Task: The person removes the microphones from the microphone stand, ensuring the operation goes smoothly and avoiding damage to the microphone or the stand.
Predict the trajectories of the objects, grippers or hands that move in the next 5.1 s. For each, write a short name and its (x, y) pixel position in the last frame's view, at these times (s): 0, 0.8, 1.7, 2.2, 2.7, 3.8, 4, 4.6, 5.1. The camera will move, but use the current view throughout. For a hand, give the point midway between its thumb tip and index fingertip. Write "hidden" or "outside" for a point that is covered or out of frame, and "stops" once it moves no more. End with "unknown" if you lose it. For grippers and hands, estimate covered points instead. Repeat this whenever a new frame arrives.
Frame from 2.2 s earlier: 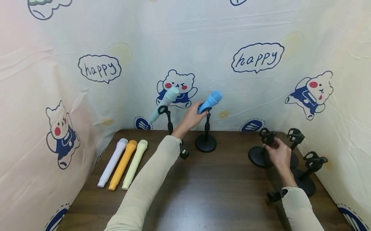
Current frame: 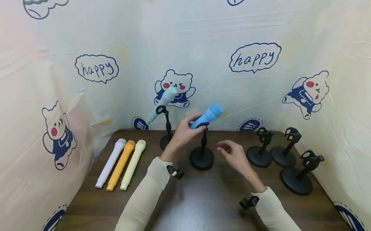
blue microphone: (202, 121) (206, 132) (205, 134) (201, 138) stops
black microphone stand: (204, 145) (209, 156) (210, 158) stops
left hand: (199, 121) (204, 132) (202, 133) (197, 136) (197, 138) (198, 131) (198, 132) (198, 131) (198, 128)
right hand: (212, 148) (202, 153) stops

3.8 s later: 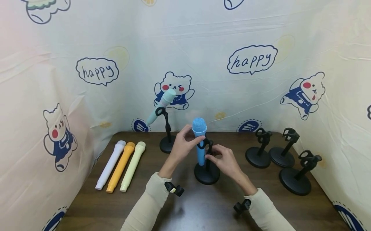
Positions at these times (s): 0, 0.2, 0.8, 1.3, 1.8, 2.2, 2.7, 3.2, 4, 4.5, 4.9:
blue microphone: (201, 142) (200, 142) (200, 141) (200, 140) (200, 137) (200, 134) (200, 127) (199, 120) (188, 108) (175, 109) (163, 116)
left hand: (197, 132) (197, 132) (197, 131) (197, 129) (196, 126) (196, 122) (195, 115) (194, 107) (181, 92) (169, 94) (158, 99)

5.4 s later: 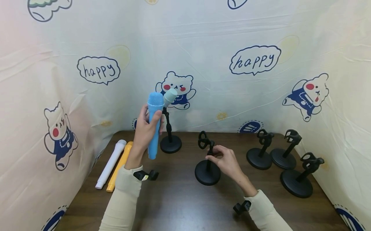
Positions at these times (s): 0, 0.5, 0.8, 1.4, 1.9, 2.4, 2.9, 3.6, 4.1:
blue microphone: (154, 125) (146, 140) (144, 147) (144, 154) (144, 160) (145, 163) stops
left hand: (154, 108) (147, 122) (142, 131) (142, 140) (142, 147) (142, 153) (144, 154) (142, 151) (175, 143)

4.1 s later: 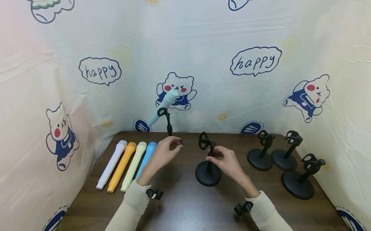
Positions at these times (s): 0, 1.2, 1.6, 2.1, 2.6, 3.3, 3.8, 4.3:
left hand: (176, 143) (204, 139) stops

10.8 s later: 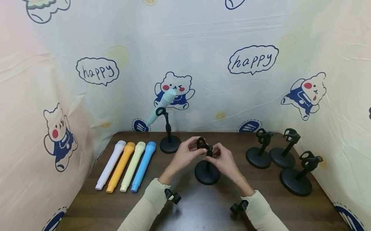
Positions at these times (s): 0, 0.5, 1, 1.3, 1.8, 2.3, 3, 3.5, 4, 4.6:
black microphone stand: (208, 162) (208, 162) (208, 162) (208, 162) (209, 161) (208, 161) (210, 163) (218, 164) (232, 164) (249, 167)
left hand: (200, 145) (200, 145) (200, 145) (200, 145) (199, 145) (200, 145) (201, 148) (185, 138) (172, 131) (159, 126)
right hand: (203, 154) (201, 154) (202, 154) (202, 156) (202, 156) (203, 156) (204, 155) (214, 156) (229, 156) (248, 158)

